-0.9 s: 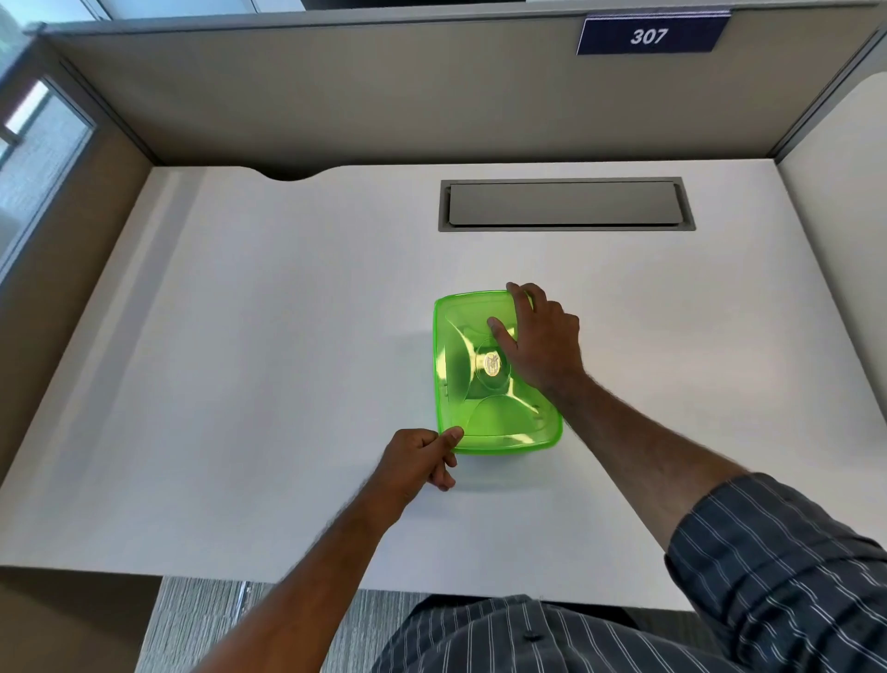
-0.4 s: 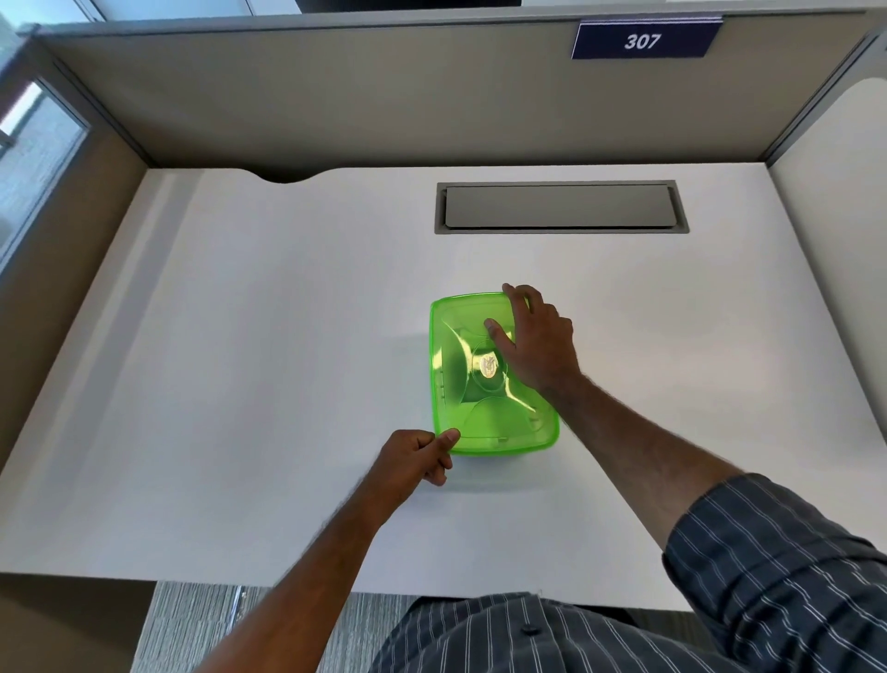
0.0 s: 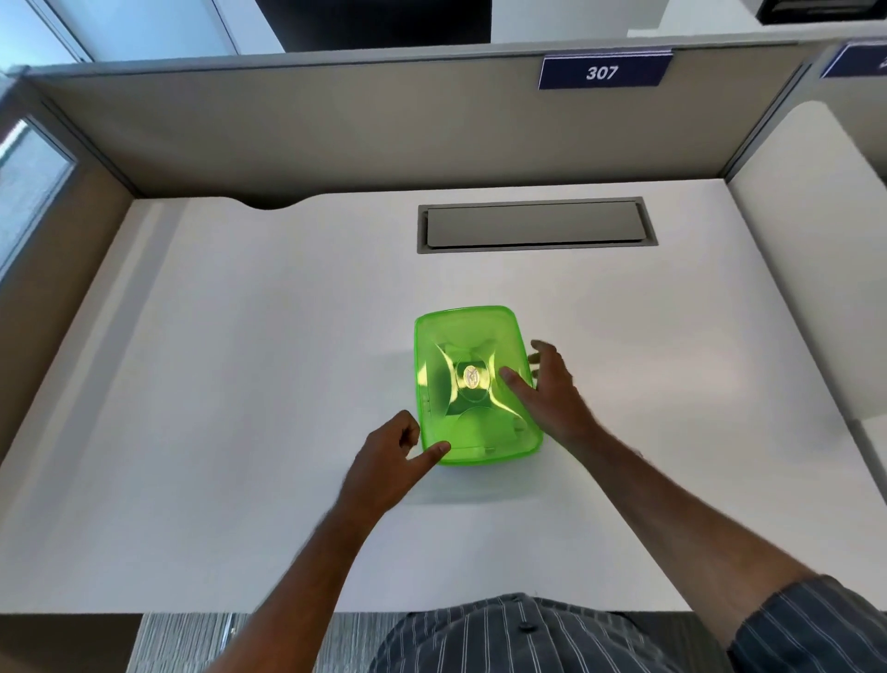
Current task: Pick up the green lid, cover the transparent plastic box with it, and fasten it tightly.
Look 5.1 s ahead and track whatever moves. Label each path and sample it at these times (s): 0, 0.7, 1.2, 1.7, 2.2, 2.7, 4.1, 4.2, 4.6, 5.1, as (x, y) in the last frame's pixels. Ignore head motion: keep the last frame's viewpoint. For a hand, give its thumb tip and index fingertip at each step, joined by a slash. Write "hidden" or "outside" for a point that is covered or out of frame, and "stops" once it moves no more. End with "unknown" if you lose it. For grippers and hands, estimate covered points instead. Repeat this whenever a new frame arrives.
transparent plastic box with green lid: (475, 384) (475, 384) (475, 384) (475, 384) (476, 386) (475, 394) (488, 428) (486, 419) (479, 352) (471, 289)
left hand: (443, 446)/(406, 448) (534, 401)/(534, 388) (550, 395)/(535, 400) (549, 393)/(533, 401) (511, 337)/(495, 301) (469, 336)/(453, 307) (424, 425)/(402, 412) (422, 417)/(401, 403) (420, 349)/(399, 341) (418, 284)/(399, 282)
right hand: (503, 372)/(531, 347) (515, 430)/(548, 457) (519, 431)/(553, 455) (523, 431)/(551, 454) (522, 433)/(552, 450) (543, 401)/(561, 424) (559, 410)/(569, 423) (559, 403)/(568, 414) (546, 338)/(555, 347) (532, 277)/(540, 285)

